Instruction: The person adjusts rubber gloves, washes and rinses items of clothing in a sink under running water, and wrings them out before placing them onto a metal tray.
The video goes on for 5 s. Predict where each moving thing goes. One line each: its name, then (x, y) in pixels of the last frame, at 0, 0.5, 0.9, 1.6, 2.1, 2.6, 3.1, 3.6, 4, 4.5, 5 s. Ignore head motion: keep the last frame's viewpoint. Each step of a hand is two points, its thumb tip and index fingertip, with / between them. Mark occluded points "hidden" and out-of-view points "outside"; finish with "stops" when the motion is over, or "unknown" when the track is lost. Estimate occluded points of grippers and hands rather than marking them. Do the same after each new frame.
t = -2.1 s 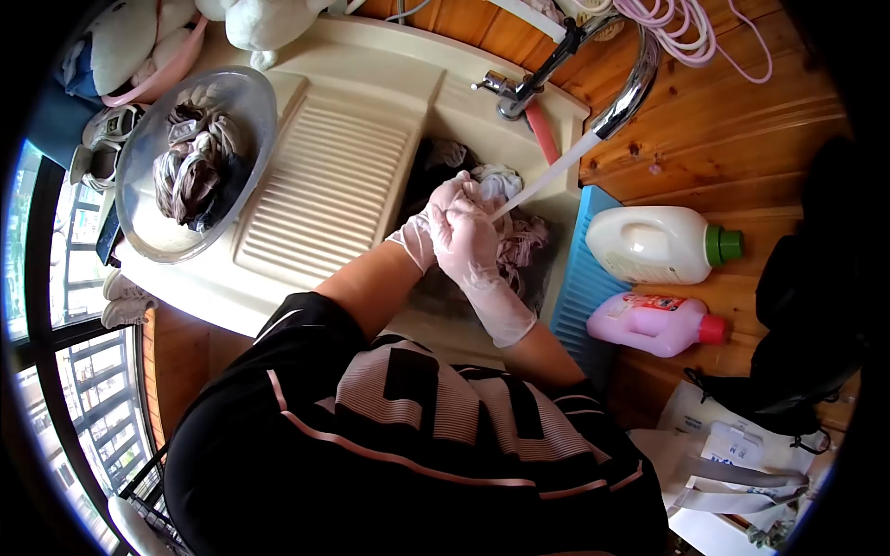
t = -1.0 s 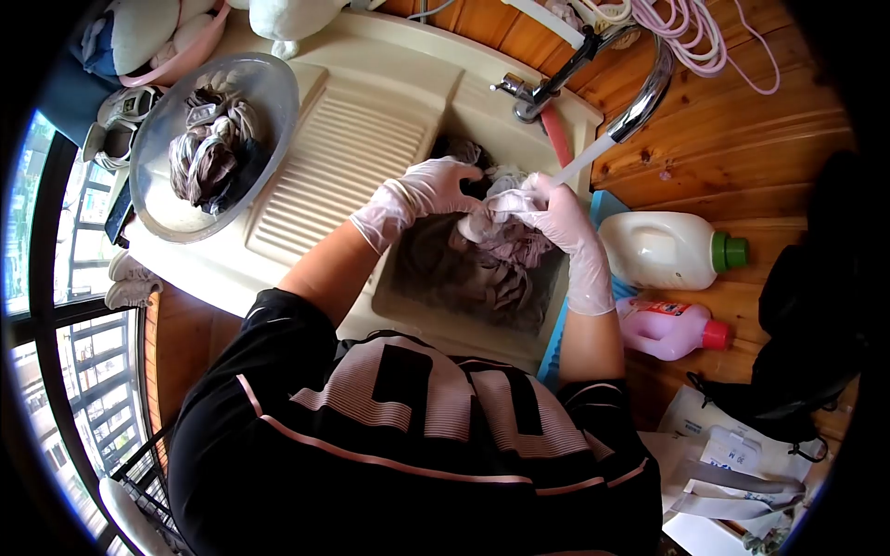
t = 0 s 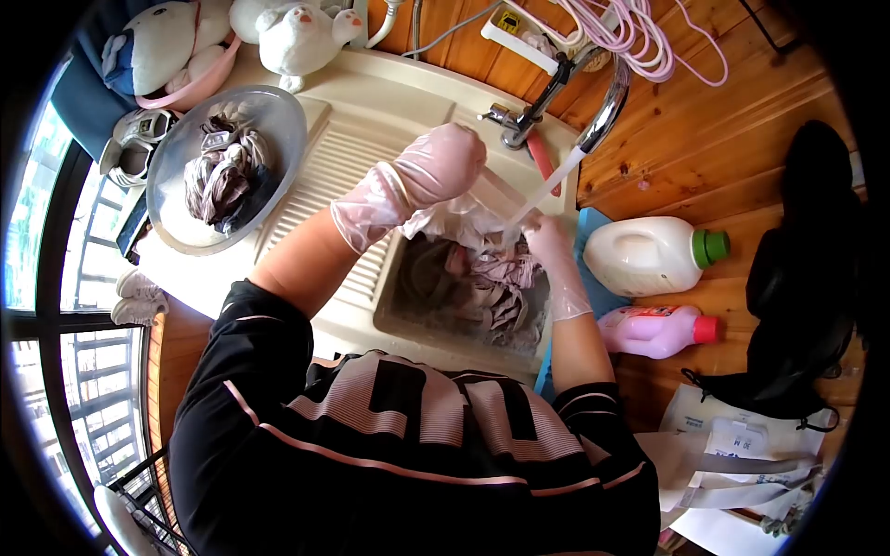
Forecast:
white garment: (473, 215) (491, 206) (516, 204) (520, 213) (510, 210) (508, 194) (492, 234) (491, 225) (518, 212) (453, 207) (481, 230)
left hand: (464, 166)/(467, 167) (410, 176)/(434, 168) (427, 158)/(433, 160) (540, 144)/(532, 141) (556, 169)/(567, 176) (497, 161)/(511, 181) (484, 230)/(483, 230) (489, 231)/(494, 180) (511, 247)/(514, 253) (449, 195)/(466, 196) (479, 231)/(509, 234)
right hand: (523, 225)/(528, 215) (579, 213)/(566, 202) (616, 208)/(602, 198) (585, 208)/(590, 206) (525, 191)/(546, 146) (489, 194)/(493, 187) (504, 192)/(512, 201) (509, 212)/(500, 204) (554, 176)/(553, 161) (500, 190)/(495, 177) (489, 176)/(479, 140)

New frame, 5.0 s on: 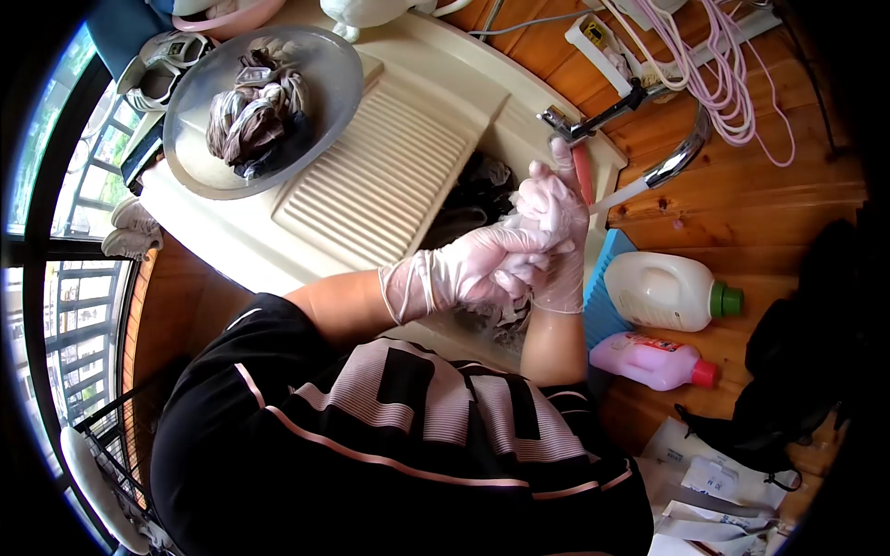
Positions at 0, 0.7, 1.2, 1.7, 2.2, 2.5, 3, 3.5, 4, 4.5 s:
white garment: (528, 234) (470, 268) (231, 114) (227, 101) stops
pale pink garment: hidden (500, 176) (500, 176) (500, 176) (500, 176) (500, 176) (500, 176) (505, 171) (558, 177) (512, 196)
black garment: hidden (503, 206) (503, 206) (503, 206) (471, 263) (474, 267) (455, 270) (464, 270) (465, 276) (463, 280)
mauve striped garment: (530, 278) (530, 278) (530, 278) (530, 278) (540, 244) (528, 251) (520, 269) (526, 244) stops
bluish-white garment: (536, 209) (536, 209) (536, 209) (536, 209) (524, 204) (508, 239) hidden hidden hidden hidden
left hand: (542, 239)/(566, 248) (463, 279)/(461, 275) (344, 105)/(353, 63) (454, 182)/(456, 158) (454, 285)/(461, 269) (475, 251)/(469, 246) (462, 271)/(472, 240) (471, 260)/(482, 239) (473, 261)/(486, 240) (473, 268)/(473, 252)
right hand: (558, 185)/(554, 145) (475, 246)/(467, 250) (504, 215)/(524, 195) (462, 281)/(465, 262) (514, 224)/(514, 227) (504, 219)/(510, 197) (499, 267)/(507, 263) (492, 192)/(490, 188) (576, 197)/(576, 188) (492, 240)/(502, 206)

